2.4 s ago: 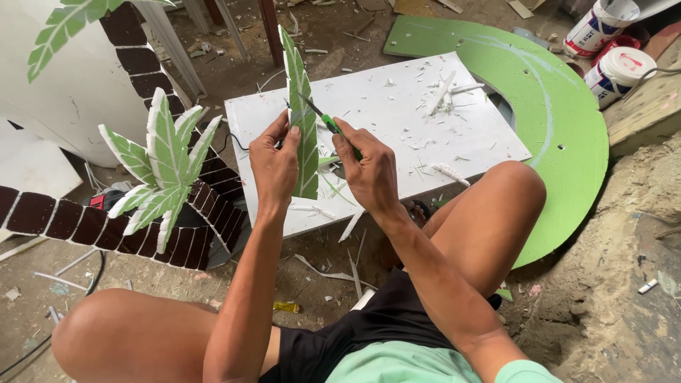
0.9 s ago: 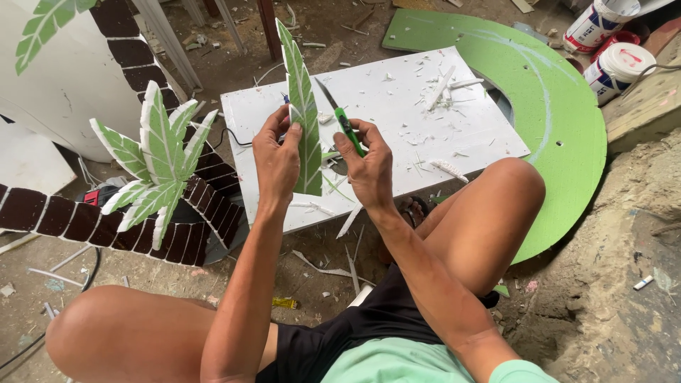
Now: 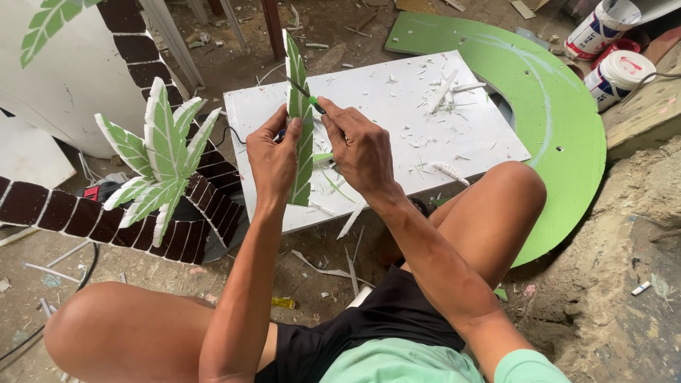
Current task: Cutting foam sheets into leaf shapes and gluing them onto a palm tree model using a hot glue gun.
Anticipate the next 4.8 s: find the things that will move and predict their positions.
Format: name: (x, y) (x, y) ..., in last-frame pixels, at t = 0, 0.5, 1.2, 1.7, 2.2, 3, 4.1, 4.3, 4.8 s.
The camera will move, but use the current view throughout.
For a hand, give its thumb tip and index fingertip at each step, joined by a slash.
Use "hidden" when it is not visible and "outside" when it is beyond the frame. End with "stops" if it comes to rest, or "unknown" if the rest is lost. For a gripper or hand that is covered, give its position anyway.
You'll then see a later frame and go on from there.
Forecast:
long green foam leaf with white veins: (299, 119) (297, 117) (295, 115) (296, 115) (298, 116) (309, 127) (292, 150) stops
green-handled knife: (313, 101) (313, 107) (327, 121) hidden hidden (334, 118) (304, 111) (306, 119) (307, 119)
left hand: (295, 118)/(287, 102) (294, 116)/(285, 100) (289, 114)/(279, 96) (290, 116)/(279, 98) (291, 116)/(282, 98) (302, 125)/(299, 112) (285, 110)/(279, 101) stops
right hand: (325, 116)/(316, 98) (327, 121)/(317, 106) (337, 144)/(332, 120) (319, 131)/(304, 104) (321, 141)/(306, 113) (321, 132)/(341, 109) (317, 126)/(307, 107) (317, 136)/(310, 117) (319, 140)/(309, 117)

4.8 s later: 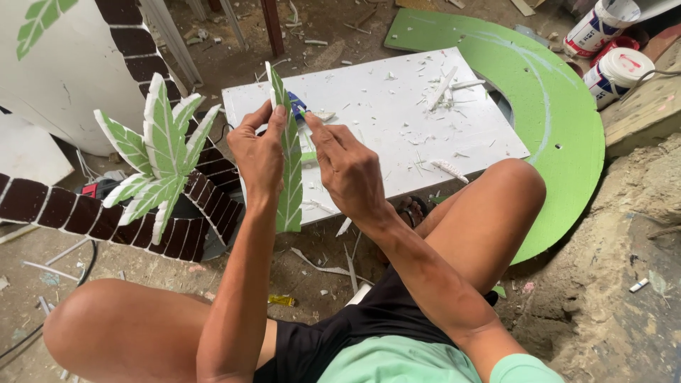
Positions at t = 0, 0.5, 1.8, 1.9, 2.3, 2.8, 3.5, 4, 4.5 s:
long green foam leaf with white veins: (288, 149) (291, 150) (325, 99) (338, 89) (342, 94) (313, 94) (326, 62) stops
green-handled knife: (303, 116) hidden (354, 112) (370, 97) (368, 104) (358, 109) (307, 126) (302, 126) (298, 139)
left hand: (280, 106)/(271, 97) (282, 106)/(273, 97) (322, 133)/(317, 122) (338, 157)/(332, 145) (312, 160)/(302, 149) (290, 148)/(283, 140) (295, 127)/(284, 116) (293, 125)/(283, 114) (288, 127)/(273, 120)
right hand: (316, 137)/(306, 113) (310, 136)/(292, 109) (337, 126)/(351, 115) (352, 108)/(367, 99) (353, 116)/(366, 108) (361, 126)/(355, 118) (318, 139)/(309, 128) (312, 137)/(306, 125) (310, 151)/(302, 142)

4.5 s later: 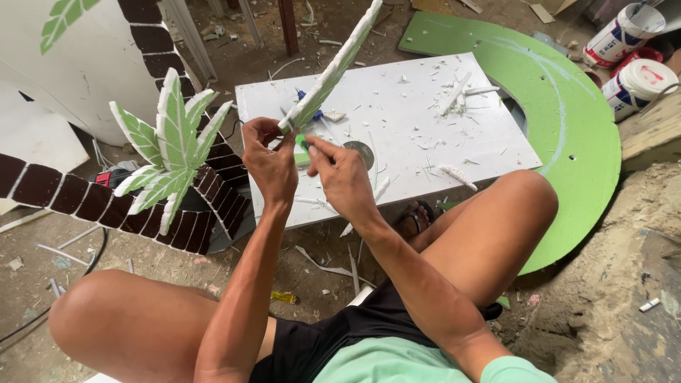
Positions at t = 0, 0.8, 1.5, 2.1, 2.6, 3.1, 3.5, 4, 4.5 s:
long green foam leaf with white veins: (335, 68) (324, 65) (325, 66) (289, 67) (319, 85) (285, 141) stops
green-handled knife: (300, 139) (300, 138) (293, 149) (363, 105) (339, 128) (346, 124) (300, 134) (295, 138) hidden
left hand: (291, 128)/(277, 121) (292, 129)/(279, 121) (292, 127)/(279, 121) (285, 127)/(276, 129) (302, 141)/(292, 142) (267, 116)/(254, 106) (276, 116)/(259, 104) (271, 114)/(254, 101) (269, 113)/(254, 101)
right hand: (311, 151)/(304, 142) (305, 152)/(304, 131) (304, 161)/(299, 149) (351, 117)/(355, 122) (323, 148)/(333, 145) (347, 142)/(351, 124) (307, 150)/(305, 130) (305, 151)/(301, 135) (303, 152)/(296, 134)

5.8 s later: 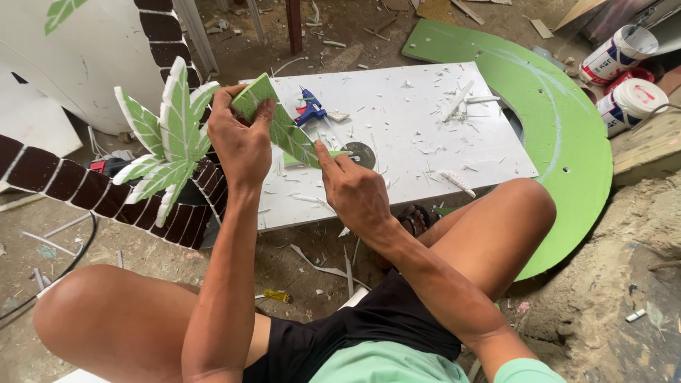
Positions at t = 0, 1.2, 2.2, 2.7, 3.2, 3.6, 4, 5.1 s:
long green foam leaf with white veins: (285, 129) (350, 103) (357, 115) (110, 75) outside outside outside outside
green-handled knife: hidden (382, 116) (384, 127) (350, 130) (304, 118) hidden hidden hidden
left hand: (272, 101)/(254, 91) (327, 155)/(313, 153) (346, 169)/(341, 152) (219, 120)/(204, 109) outside outside outside outside
right hand: (326, 164)/(315, 140) (368, 125)/(375, 111) (363, 141)/(374, 125) (335, 136)/(335, 135) (302, 126)/(304, 131) (295, 132)/(300, 121) (250, 114)/(251, 113) (269, 105)/(272, 103)

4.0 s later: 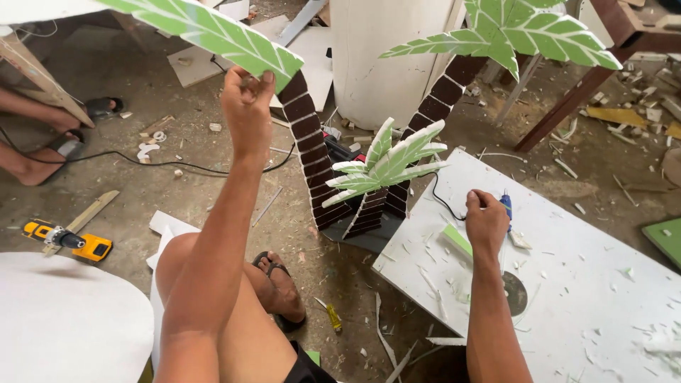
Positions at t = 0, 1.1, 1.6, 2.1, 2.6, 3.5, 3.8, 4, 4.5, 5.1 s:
long green foam leaf with white veins: (202, 30) (185, 25) (221, 7) (273, 24) (290, 21) (300, 32) (302, 30) (304, 27) (299, 30) (304, 28)
blue hot glue gun: (505, 206) (505, 206) (505, 206) (502, 208) (496, 205) (517, 154) (444, 146) (451, 129) (523, 148) (479, 153)
left hand: (273, 72)/(265, 70) (263, 48)/(245, 37) (277, 62)/(264, 55) (294, 70)/(289, 56) (291, 73)/(277, 52) (298, 73)/(286, 56) (300, 75)/(289, 58) (304, 73)/(290, 58) (299, 76)/(286, 60) (305, 75)/(291, 60)
right hand: (473, 196)/(474, 194) (494, 199)/(498, 199) (448, 164)/(448, 162) (498, 211)/(480, 241) (487, 210)/(479, 225) (512, 179)/(538, 153) (450, 179)/(462, 158) (462, 156)/(455, 147) (524, 172)/(520, 153) (486, 180)/(478, 161)

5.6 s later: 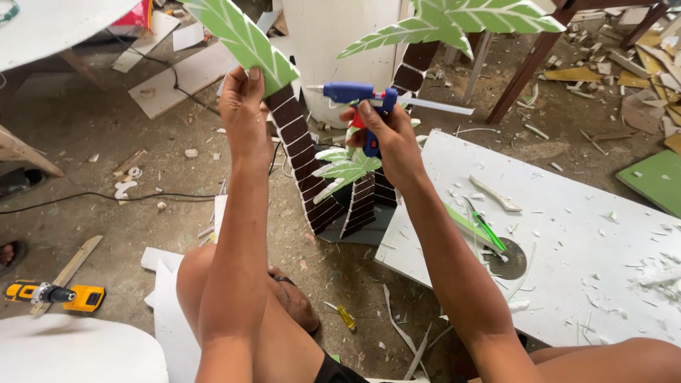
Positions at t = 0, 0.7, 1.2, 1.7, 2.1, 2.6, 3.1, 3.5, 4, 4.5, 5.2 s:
long green foam leaf with white veins: (236, 34) (213, 46) (217, 46) (214, 47) (216, 45) (217, 48) (218, 48) (218, 49) (215, 50) (206, 50) (228, 54)
blue hot glue gun: (360, 100) (338, 82) (337, 81) (338, 85) (330, 94) (342, 85) (340, 77) (341, 92) (340, 94) (342, 95) (353, 94)
left hand: (259, 74)/(259, 68) (237, 76)/(239, 72) (240, 75)/(242, 72) (239, 81)/(235, 76) (238, 78)/(231, 72) (238, 80)/(233, 74) (241, 81)/(234, 74) (238, 78)/(233, 76) (236, 80)/(232, 79) (233, 80)/(226, 72) (252, 91)/(247, 89)
right hand: (365, 109)/(354, 104) (342, 89)/(336, 91) (340, 93)/(337, 99) (343, 93)/(340, 94) (329, 103)/(331, 108) (341, 92)/(342, 101) (341, 86)/(339, 91) (345, 98)/(339, 105) (341, 101)/(334, 99) (345, 102)/(336, 103) (358, 99)/(351, 99)

